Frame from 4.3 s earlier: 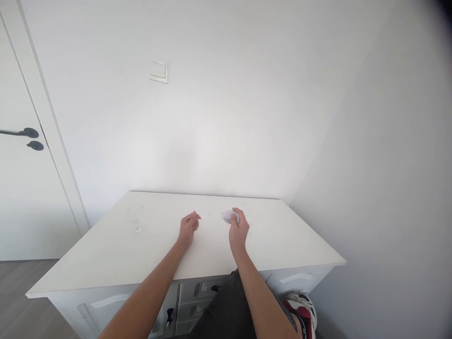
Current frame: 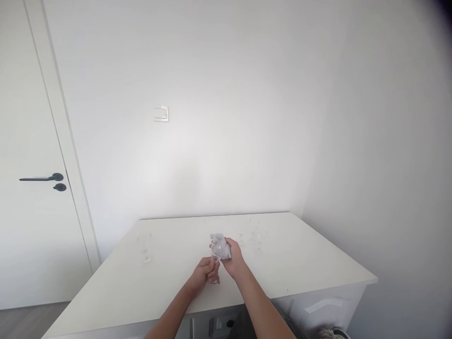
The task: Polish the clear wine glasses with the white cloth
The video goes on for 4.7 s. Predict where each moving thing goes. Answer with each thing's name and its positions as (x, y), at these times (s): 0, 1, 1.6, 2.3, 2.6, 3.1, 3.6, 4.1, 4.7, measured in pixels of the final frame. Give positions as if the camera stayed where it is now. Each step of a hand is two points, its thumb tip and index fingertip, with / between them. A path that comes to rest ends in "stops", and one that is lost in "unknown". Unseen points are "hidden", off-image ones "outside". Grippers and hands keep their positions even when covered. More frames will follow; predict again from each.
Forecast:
white cloth: (220, 247) (216, 237) (217, 247) (211, 247) (215, 248) (211, 263) (208, 257) (211, 255) (205, 262)
clear wine glass: (218, 253) (213, 246) (214, 254) (206, 250) (208, 250) (198, 258) (199, 254) (202, 249) (197, 261)
left hand: (215, 257)/(215, 270) (213, 256)/(213, 269) (213, 252)/(216, 263) (213, 255)/(218, 260) (210, 253)/(212, 250) (199, 257)/(196, 250) (204, 259)/(198, 248) (205, 250)/(203, 247) (195, 261)/(193, 263)
right hand: (224, 236)/(218, 237) (217, 240)/(212, 235) (220, 239)/(216, 236) (213, 256)/(208, 238) (218, 255)/(215, 245) (210, 253)/(205, 259) (211, 268)/(206, 257) (213, 261)/(211, 256) (208, 268)/(205, 263)

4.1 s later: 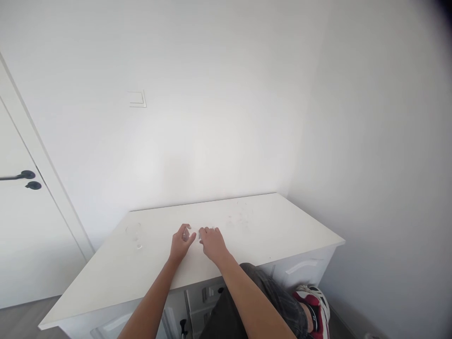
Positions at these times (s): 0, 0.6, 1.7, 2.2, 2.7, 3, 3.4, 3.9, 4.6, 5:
white cloth: (201, 237) (196, 244) (197, 241) (211, 225) (197, 240) (202, 241) (199, 237) (198, 229) (200, 233) (195, 236)
clear wine glass: (192, 233) (187, 243) (188, 244) (186, 233) (187, 246) (191, 246) (189, 245) (188, 242) stops
left hand: (195, 233)/(192, 230) (186, 244)/(184, 246) (188, 249)/(189, 239) (179, 239)/(182, 232) (185, 248)/(186, 258) (187, 250)/(186, 254) (185, 244)/(183, 255) (182, 241)/(184, 252) stops
right hand: (203, 242)/(201, 238) (199, 249)/(196, 245) (200, 245)/(198, 242) (210, 221)/(210, 215) (190, 243)/(192, 242) (197, 234)/(199, 238) (196, 235)/(197, 238) (195, 232)/(193, 227) (201, 235)/(197, 232) (194, 240)/(192, 237)

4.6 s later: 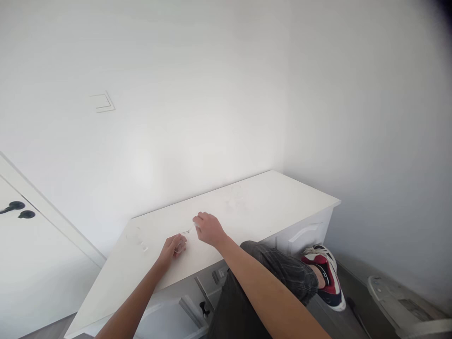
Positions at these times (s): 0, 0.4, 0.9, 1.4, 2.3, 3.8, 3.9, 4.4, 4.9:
white cloth: (197, 224) (193, 228) (196, 225) (192, 230) (184, 224) (206, 217) (204, 214) (189, 231) (189, 230)
clear wine glass: (188, 232) (187, 233) (188, 232) (185, 235) (182, 238) (180, 233) (181, 232) (179, 240) (178, 238)
left hand: (181, 234)/(186, 243) (181, 235)/(186, 243) (182, 235)/(188, 242) (192, 247)/(190, 245) stops
right hand: (198, 226)/(195, 223) (193, 232)/(191, 230) (192, 223)/(191, 219) (184, 233)/(186, 219) (190, 232)/(177, 225) (209, 208)/(209, 202) (210, 205)/(209, 200) (189, 230)/(184, 219) (191, 229)/(181, 218)

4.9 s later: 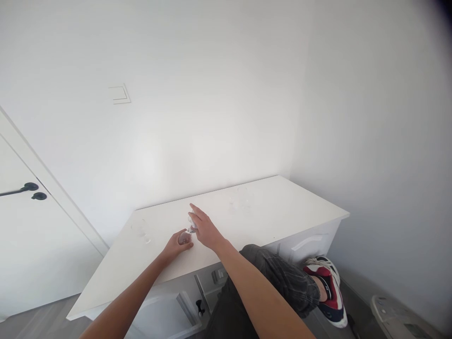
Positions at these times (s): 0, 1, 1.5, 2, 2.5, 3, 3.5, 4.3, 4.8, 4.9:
white cloth: (194, 227) (189, 231) (202, 226) (211, 223) (212, 224) (212, 231) (212, 238) (206, 232) stops
clear wine glass: (187, 234) (184, 232) (207, 218) (217, 208) (221, 206) (234, 206) stops
clear wine glass: (143, 232) (143, 232) (143, 232) (143, 232) (143, 232) (143, 232) (143, 232) (143, 232) (147, 230) (157, 226)
left hand: (193, 243)/(189, 241) (191, 237)/(189, 242) (182, 229)/(193, 230) (184, 229)/(190, 231) (183, 228)/(189, 231) (185, 229)/(190, 233) (185, 230)/(190, 235) (149, 248)/(150, 250) (140, 228)/(152, 225) (153, 226)/(159, 225)
right hand: (195, 226)/(187, 214) (194, 236)/(186, 225) (204, 224)/(205, 221) (217, 214)/(218, 217) (215, 216)/(217, 217) unknown

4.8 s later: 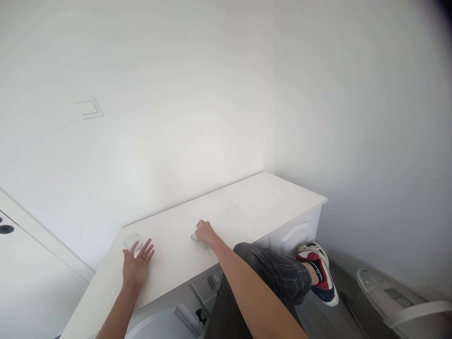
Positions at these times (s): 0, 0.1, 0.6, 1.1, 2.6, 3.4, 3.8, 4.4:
white cloth: (196, 236) (198, 236) (186, 230) (178, 240) (179, 243) (179, 240) (183, 236) (192, 224)
clear wine glass: (134, 247) (144, 241) (164, 244) (166, 247) (173, 249) (174, 247) (177, 242) (180, 237)
left hand: (126, 246)/(139, 240) (140, 242)/(148, 239) (176, 240)/(174, 233) (180, 244)/(179, 235) (171, 241)/(178, 245) (172, 241)/(179, 250) (179, 243)/(181, 244) (168, 240)/(178, 240)
right hand: (198, 234)/(197, 228) (198, 234)/(197, 226) (190, 234)/(191, 233) (181, 248)/(180, 236) (180, 253)/(177, 235) (180, 253)/(176, 235) (180, 241)/(181, 231) (187, 228)/(188, 222)

